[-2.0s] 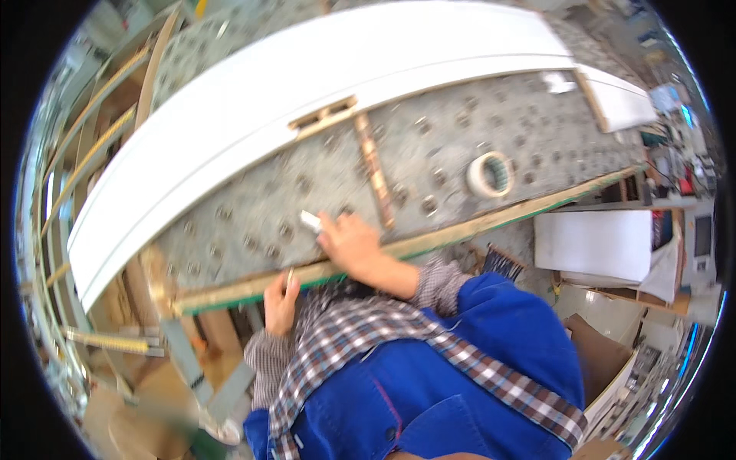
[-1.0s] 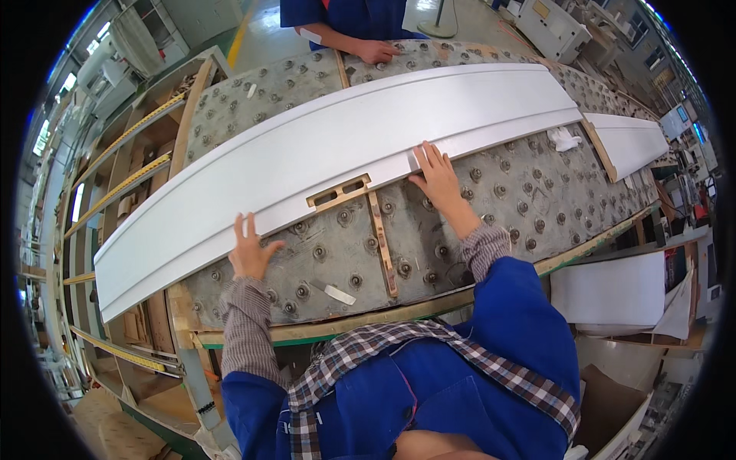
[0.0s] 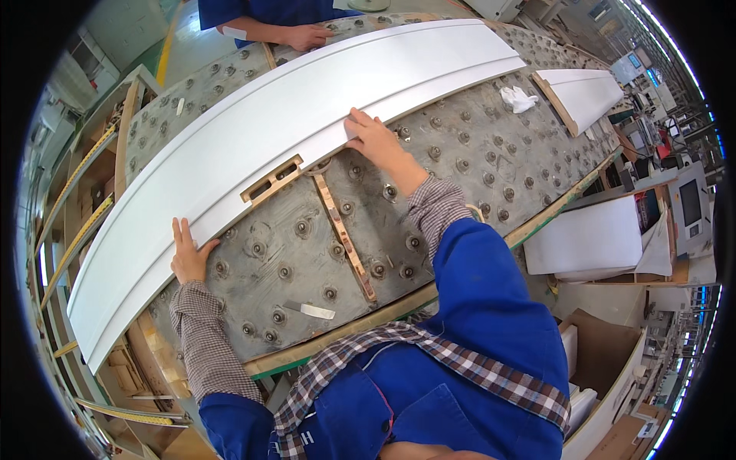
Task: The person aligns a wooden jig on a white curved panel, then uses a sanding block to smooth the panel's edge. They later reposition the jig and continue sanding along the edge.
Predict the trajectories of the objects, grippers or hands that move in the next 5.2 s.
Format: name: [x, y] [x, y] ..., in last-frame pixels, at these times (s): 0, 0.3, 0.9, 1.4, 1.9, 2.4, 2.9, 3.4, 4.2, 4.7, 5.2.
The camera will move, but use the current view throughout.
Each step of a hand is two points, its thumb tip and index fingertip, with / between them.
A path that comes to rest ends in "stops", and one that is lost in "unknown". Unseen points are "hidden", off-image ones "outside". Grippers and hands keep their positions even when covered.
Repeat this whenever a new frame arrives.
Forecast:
thin short wooden strip: hidden hidden hidden hidden hidden [428, 368] [412, 251] [399, 210] hidden hidden hidden
round white sandpaper disc: hidden hidden outside outside outside [492, 381] [417, 246] [382, 227] [354, 222] stops
left hand: [212, 242]/[181, 220] [216, 238]/[187, 216] [406, 285]/[396, 276] [462, 335]/[439, 335] [468, 349]/[454, 353] [443, 331]/[454, 334] [377, 225]/[392, 221] [371, 241]/[368, 224] [384, 252]/[371, 223] stops
right hand: [349, 142]/[348, 122] [356, 181]/[359, 176] [427, 322]/[428, 316] [533, 441]/[536, 444] outside [467, 355]/[467, 338] [439, 265]/[433, 264] [383, 205]/[386, 205] [385, 198]/[391, 219] [389, 203]/[397, 224] [385, 207]/[395, 226]

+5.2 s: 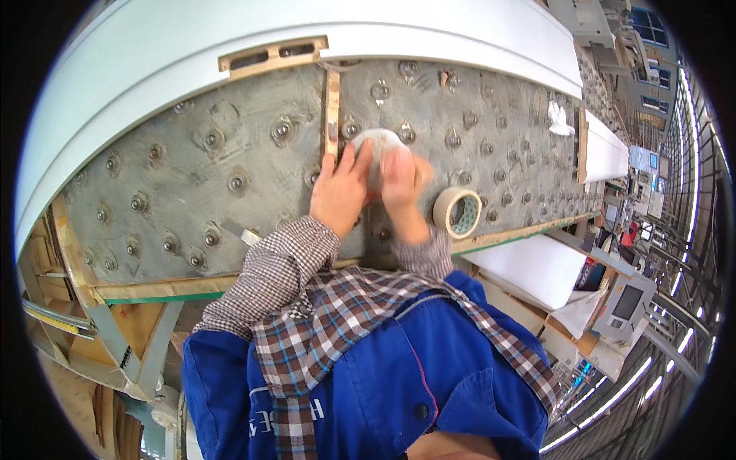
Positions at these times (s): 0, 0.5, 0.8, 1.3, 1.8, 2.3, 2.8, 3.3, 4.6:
thin short wooden strip: hidden hidden hidden [410, 200] [418, 144] hidden hidden hidden [410, 189]
round white sandpaper disc: [377, 162] [378, 161] [379, 161] [382, 164] [375, 158] [382, 161] [378, 160] [377, 158] [399, 209]
left hand: [371, 192]/[363, 157] [368, 191]/[367, 159] [372, 190]/[368, 155] [366, 192]/[363, 156] [363, 191]/[364, 156] [361, 185]/[365, 152] [367, 194]/[364, 157] [370, 192]/[368, 154] [383, 222]/[377, 218]
right hand: [399, 152]/[398, 176] [392, 144]/[388, 166] [398, 148]/[397, 172] [395, 177]/[391, 199] [394, 130]/[396, 157] [392, 152]/[389, 174] [392, 156]/[393, 178] [403, 146]/[401, 171] [457, 154]/[447, 187]

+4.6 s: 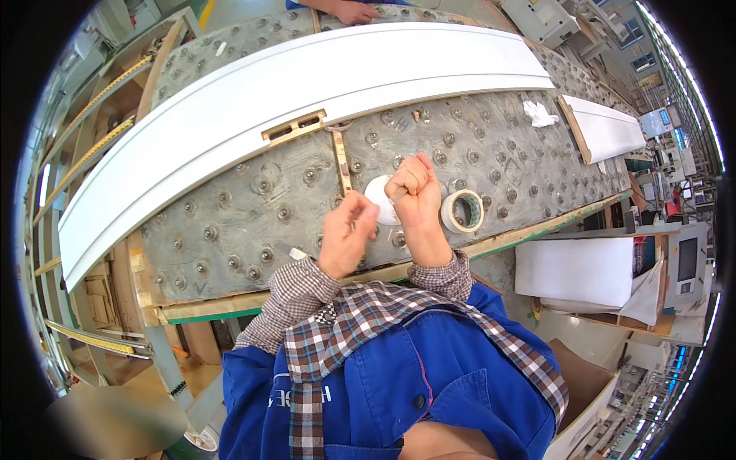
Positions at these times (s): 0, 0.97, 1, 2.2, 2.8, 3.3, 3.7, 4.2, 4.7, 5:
thin short wooden strip: [399, 191] [361, 244] [362, 241] [409, 200] [411, 191] [411, 216] hidden hidden hidden [412, 189]
left hand: [376, 210]/[376, 213] [345, 269]/[361, 267] [349, 264]/[363, 262] [374, 211]/[388, 195] stops
right hand: [423, 155]/[426, 182] [411, 169]/[409, 211] [415, 168]/[411, 209] [394, 188]/[393, 206] [394, 184]/[397, 203] [393, 194]/[396, 213] [390, 188]/[393, 206] [394, 193]/[398, 211] [394, 180]/[398, 199] [395, 181]/[397, 200]

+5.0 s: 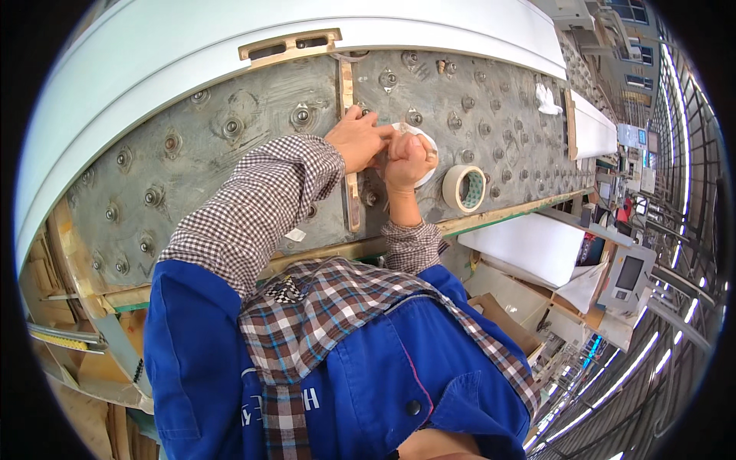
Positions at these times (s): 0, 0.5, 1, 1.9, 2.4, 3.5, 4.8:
thin short wooden strip: [429, 156] hidden hidden [428, 177] [423, 194] [437, 191] [335, 145]
left hand: [374, 167]/[384, 151] [373, 166]/[380, 154] [368, 168]/[377, 153] [399, 187]/[394, 179] [420, 218]/[400, 210] [395, 222]/[399, 208] [284, 143]/[305, 140]
right hand: [412, 142]/[407, 163] [408, 152]/[398, 172] [408, 143]/[399, 159] [463, 148]/[450, 172] [465, 147]/[447, 171] [479, 177]/[463, 176] [343, 143]/[344, 139]

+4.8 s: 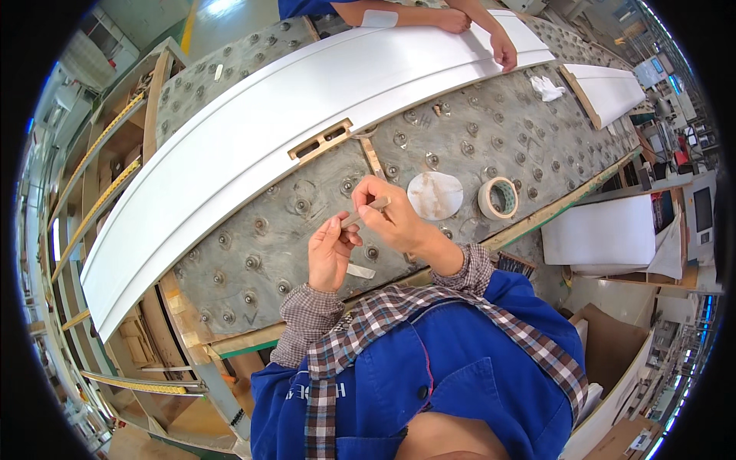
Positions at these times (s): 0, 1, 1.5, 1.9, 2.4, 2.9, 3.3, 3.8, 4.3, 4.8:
thin short wooden strip: [365, 212] [329, 159] [328, 163] [328, 166] [332, 165] [331, 167] stops
left hand: [331, 220]/[347, 214] [309, 184]/[297, 165] [310, 180]/[302, 161] [311, 182]/[305, 169] [310, 184]/[304, 176] [309, 184]/[305, 177] [310, 187]/[302, 188] [311, 190]/[303, 180] [315, 190]/[309, 179] [315, 191]/[309, 183]
right hand: [363, 209]/[364, 206] [357, 152]/[354, 145] [354, 157]/[350, 149] [355, 160]/[349, 149] [362, 155]/[359, 145] [360, 157]/[358, 148] [361, 158]/[359, 149] stops

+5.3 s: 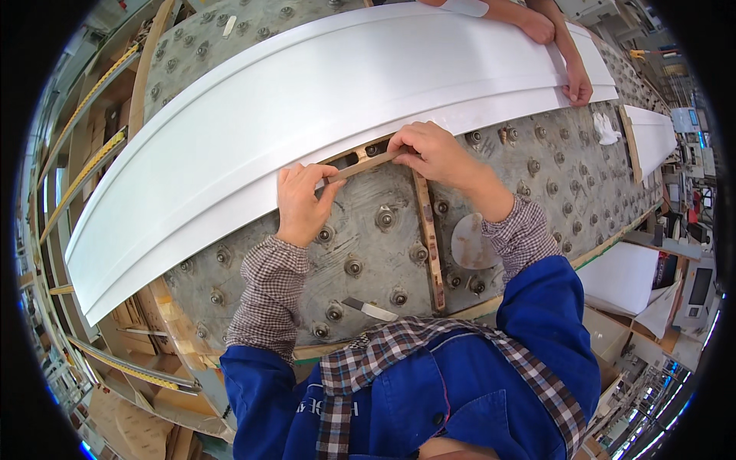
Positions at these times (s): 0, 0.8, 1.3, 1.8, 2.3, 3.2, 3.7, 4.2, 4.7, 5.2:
thin short wooden strip: [362, 166] [374, 188] [365, 164] [364, 162] [362, 162] [364, 161] [367, 156] [362, 154] stops
left hand: [340, 182]/[333, 174] [337, 199]/[344, 214] [341, 176]/[353, 183] [342, 171]/[355, 176] [341, 174]/[352, 180] [339, 168]/[349, 177] [327, 168]/[344, 176] [337, 258]/[328, 271] [340, 244]/[328, 260] [341, 245]/[329, 263]
right hand: [399, 159]/[398, 150] [408, 177]/[398, 172] [394, 157]/[388, 163] [387, 153]/[381, 165] [384, 154]/[379, 168] [384, 149]/[377, 166] [383, 162]/[370, 179] [383, 262]/[377, 267] [378, 246]/[373, 236] [380, 160]/[373, 140]

